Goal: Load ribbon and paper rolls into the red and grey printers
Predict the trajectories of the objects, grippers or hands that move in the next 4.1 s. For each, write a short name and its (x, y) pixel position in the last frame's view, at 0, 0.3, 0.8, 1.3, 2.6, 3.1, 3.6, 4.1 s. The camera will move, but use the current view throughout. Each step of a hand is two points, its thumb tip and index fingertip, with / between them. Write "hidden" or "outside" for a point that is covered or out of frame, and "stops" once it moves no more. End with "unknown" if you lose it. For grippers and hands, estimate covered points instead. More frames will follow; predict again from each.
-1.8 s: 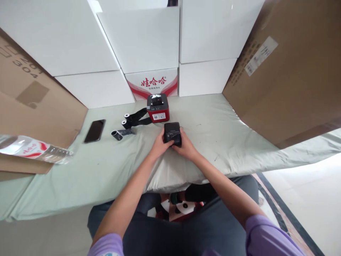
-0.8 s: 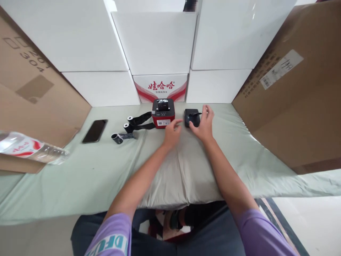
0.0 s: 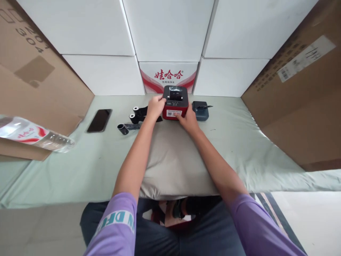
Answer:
red printer with black lid: (175, 102) (186, 114) (177, 131) stops
left hand: (164, 99)/(168, 100) (172, 111)/(175, 109) (165, 132)/(164, 131) (164, 129)/(163, 123) (165, 131)/(162, 124) (160, 125)/(160, 122) stops
right hand: (173, 113)/(185, 97) (182, 131)/(199, 107) (177, 148)/(191, 125) (178, 148)/(193, 123) (178, 147)/(192, 123) (186, 143)/(192, 124) (185, 122)/(179, 123) (181, 128)/(175, 129)

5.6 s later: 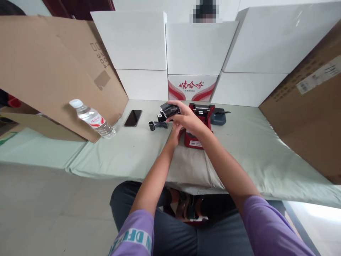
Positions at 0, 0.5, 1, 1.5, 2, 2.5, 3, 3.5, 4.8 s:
black paper roll with white core: (170, 111) (155, 106) (145, 125) (148, 133) stops
black paper roll with white core: (161, 117) (161, 117) (161, 117) (161, 117) (161, 117) (159, 112) (214, 110) (219, 120) (221, 118)
right hand: (170, 116)/(166, 104) (150, 108)/(156, 107) (143, 128)/(147, 123) (145, 133)/(149, 129) (173, 107)/(169, 105) (161, 112)/(157, 110) (213, 108)/(213, 100) (216, 121)/(220, 115) (220, 119)/(221, 115)

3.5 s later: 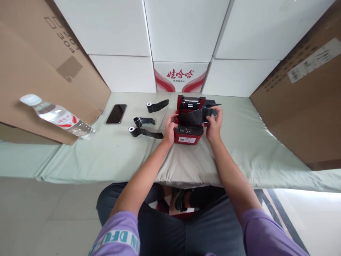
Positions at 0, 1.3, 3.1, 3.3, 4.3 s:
black paper roll with white core: (209, 114) (211, 111) (216, 114) (217, 112) (183, 115)
right hand: (206, 114)/(210, 108) (210, 113)/(212, 108) (213, 110)/(205, 109) (210, 109)/(208, 111) (188, 120)/(182, 110)

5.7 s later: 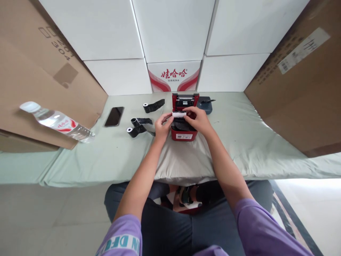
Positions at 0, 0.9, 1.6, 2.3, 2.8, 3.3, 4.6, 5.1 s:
black paper roll with white core: (180, 115) (184, 117) (183, 113) (186, 123) hidden hidden hidden hidden
left hand: (173, 117)/(173, 114) (172, 117)/(173, 114) (175, 119)/(178, 119) (176, 126)/(181, 126) (171, 118)/(168, 116) (171, 119)/(171, 112) (178, 124)/(180, 127) (174, 120)/(175, 113)
right hand: (185, 116)/(182, 111) (189, 118)/(186, 115) (190, 117)/(191, 117) (201, 101)/(190, 101) (194, 113)/(192, 101) (193, 116)/(192, 99) (194, 111)/(192, 106) (187, 131)/(190, 110)

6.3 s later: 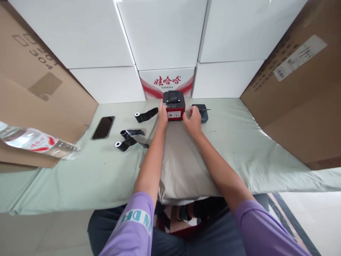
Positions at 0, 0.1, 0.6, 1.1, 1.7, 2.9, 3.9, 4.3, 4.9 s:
small dark grey printer: (201, 112) (201, 112) (200, 113) (200, 116) (181, 137) (178, 141) (179, 140) (179, 141) (179, 137)
left hand: (167, 105)/(167, 99) (166, 105)/(167, 99) (154, 96)/(156, 89) (174, 133)/(177, 134) (170, 137)/(174, 129) (167, 151)/(169, 132) (165, 147)/(171, 137) stops
right hand: (184, 114)/(187, 112) (191, 119)/(194, 122) (193, 121)/(207, 113) (193, 122)/(206, 113) (175, 148)/(187, 135) (177, 153)/(189, 122) (182, 148)/(185, 135) (187, 142)/(184, 141) (187, 133)/(182, 131)

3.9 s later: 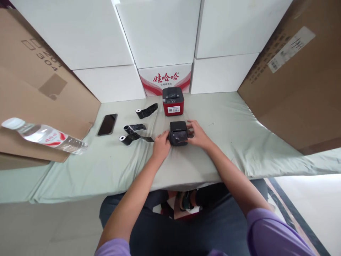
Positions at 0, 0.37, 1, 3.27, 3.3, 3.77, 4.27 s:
small dark grey printer: (178, 133) (179, 134) (179, 130) hidden hidden (178, 120) (177, 131)
black paper roll with white core: (140, 113) (140, 113) (140, 113) hidden hidden (142, 112) (148, 107)
right hand: (182, 139)/(184, 128) (186, 134)/(184, 133) (186, 126)/(181, 124) (136, 116)/(131, 111) (136, 113)/(132, 109) (143, 115)/(138, 110) (146, 106)/(147, 99)

